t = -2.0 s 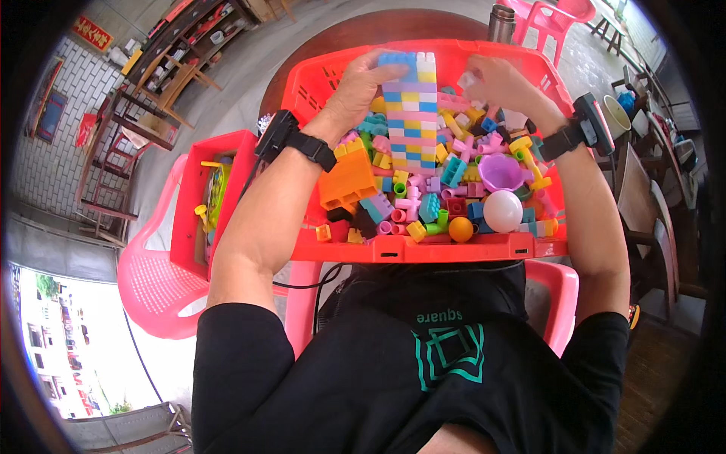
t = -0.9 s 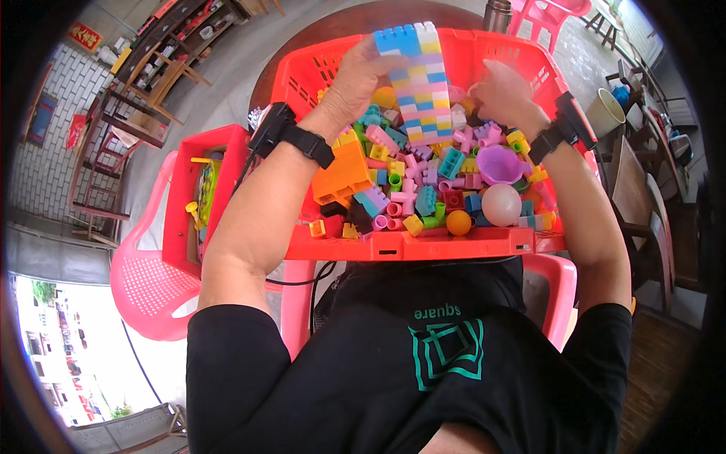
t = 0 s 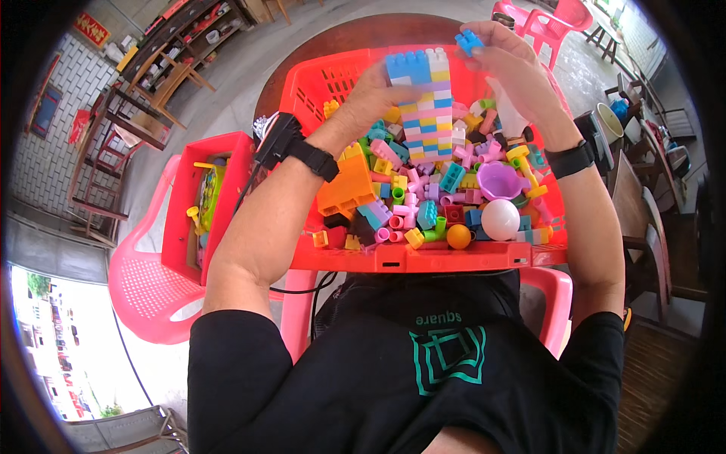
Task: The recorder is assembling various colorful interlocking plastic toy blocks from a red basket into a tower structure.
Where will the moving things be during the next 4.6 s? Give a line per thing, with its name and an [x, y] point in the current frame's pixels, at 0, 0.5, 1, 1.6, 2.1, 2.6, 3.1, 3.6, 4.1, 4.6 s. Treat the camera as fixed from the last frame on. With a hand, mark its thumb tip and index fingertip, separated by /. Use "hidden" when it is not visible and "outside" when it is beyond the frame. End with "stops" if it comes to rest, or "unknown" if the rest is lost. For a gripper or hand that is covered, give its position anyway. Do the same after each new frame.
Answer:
multicolored block tower: [424, 104] [426, 105] [410, 95] [410, 108] [408, 108] [412, 109] [410, 108] [411, 108] [412, 108] [427, 112]
small blue block: [468, 43] [466, 49] [478, 80] hidden hidden [479, 103] [474, 78] [474, 80] [474, 77] [463, 40]
left hand: [420, 89]/[423, 72] [418, 100]/[429, 76] [404, 81]/[408, 64] [407, 86]/[410, 75] [374, 44]/[402, 56] [415, 79]/[413, 65] [413, 80]/[413, 65] [413, 82]/[412, 65] [413, 82]/[414, 67] [434, 96]/[436, 82]
right hand: [478, 47]/[463, 30] [476, 53]/[461, 35] [481, 88]/[474, 73] [494, 139]/[483, 126] [492, 137]/[484, 125] [482, 105]/[475, 93] [479, 78]/[470, 72] [476, 82]/[469, 74] [475, 78]/[470, 68] [469, 49]/[460, 34]

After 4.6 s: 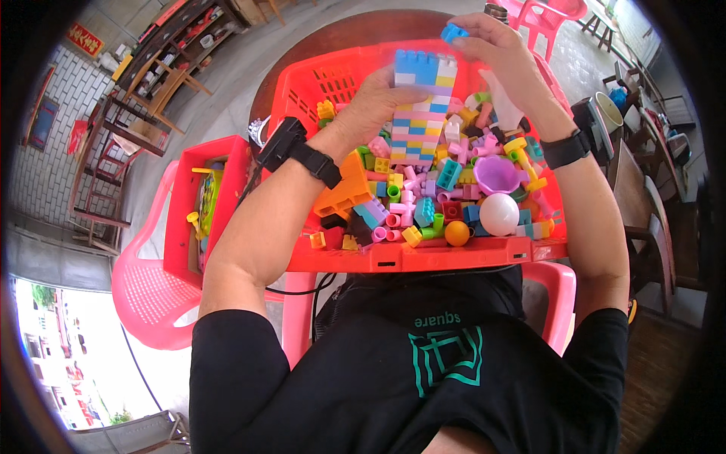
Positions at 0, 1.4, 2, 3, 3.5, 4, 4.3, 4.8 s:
multicolored block tower: [421, 108] [407, 106] [408, 106] [408, 104] [399, 105] stops
left hand: [426, 91]/[428, 77] [384, 50]/[393, 51] [384, 50]/[393, 53] [379, 44]/[406, 61] [371, 47]/[389, 58] [370, 48]/[393, 58] stops
right hand: [460, 42]/[451, 27] [468, 117]/[458, 109] [452, 130]/[438, 120] [465, 121]/[462, 116] [439, 140]/[437, 128] [442, 151]/[431, 140] [445, 153]/[432, 146] [453, 153]/[441, 141]

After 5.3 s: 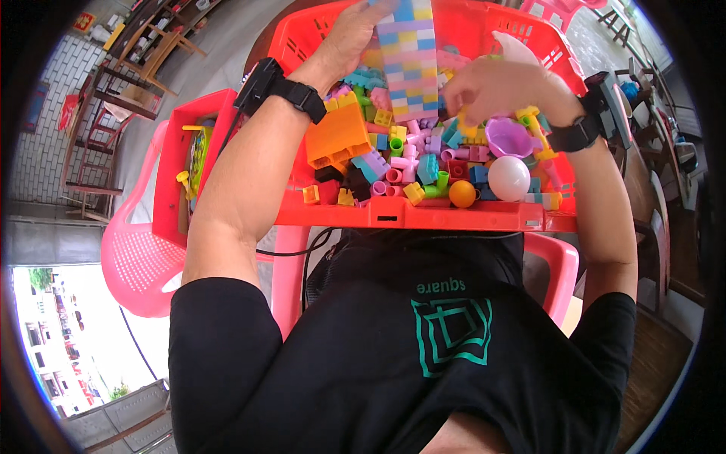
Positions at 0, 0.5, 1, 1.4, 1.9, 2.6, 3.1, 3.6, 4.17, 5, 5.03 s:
multicolored block tower: [410, 59] [408, 47] [409, 46] [405, 41] [431, 62] [436, 65] [436, 66] [437, 65] [431, 63] stops
small yellow block: hidden hidden hidden [408, 125] outside [463, 7] [463, 10] [466, 9] [454, 5] stops
left hand: outside/[407, 4] [398, 13]/[405, 6] [403, 15]/[405, 6] [407, 21]/[410, 7] [432, 45]/[435, 23] [441, 52]/[442, 30] [448, 55]/[448, 39] [447, 63]/[450, 47] [426, 98]/[432, 78] [420, 102]/[423, 87] [420, 102]/[423, 87]
right hand: [471, 118]/[463, 106] [414, 121]/[378, 104] [415, 134]/[403, 131] [419, 132]/[407, 119] outside [464, 14]/[457, 0] [464, 22]/[458, 6] [468, 18]/[463, 1] [455, 40]/outside stops

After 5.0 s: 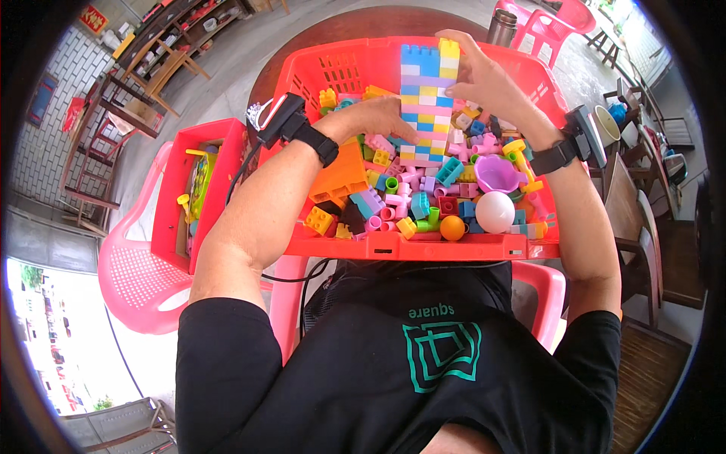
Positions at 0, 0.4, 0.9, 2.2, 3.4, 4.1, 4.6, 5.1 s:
left hand: [415, 142]/[418, 127] [419, 143]/[420, 127] [422, 143]/[421, 128] [414, 121]/[418, 100] [420, 52]/[429, 49] [380, 42]/[387, 40] [366, 102]/[367, 88] [386, 100]/[389, 88]

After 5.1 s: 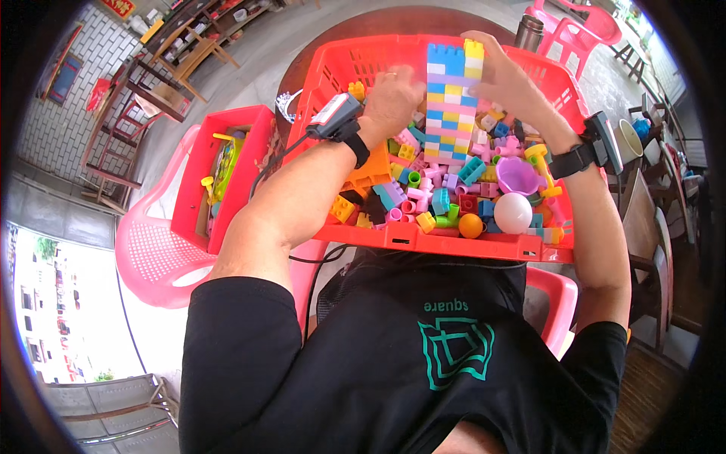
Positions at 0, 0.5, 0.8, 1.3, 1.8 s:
left hand: [412, 97]/[416, 85] [407, 119]/[413, 117] [409, 122]/[415, 115] [424, 126]/[422, 116] [429, 128]/[422, 119]

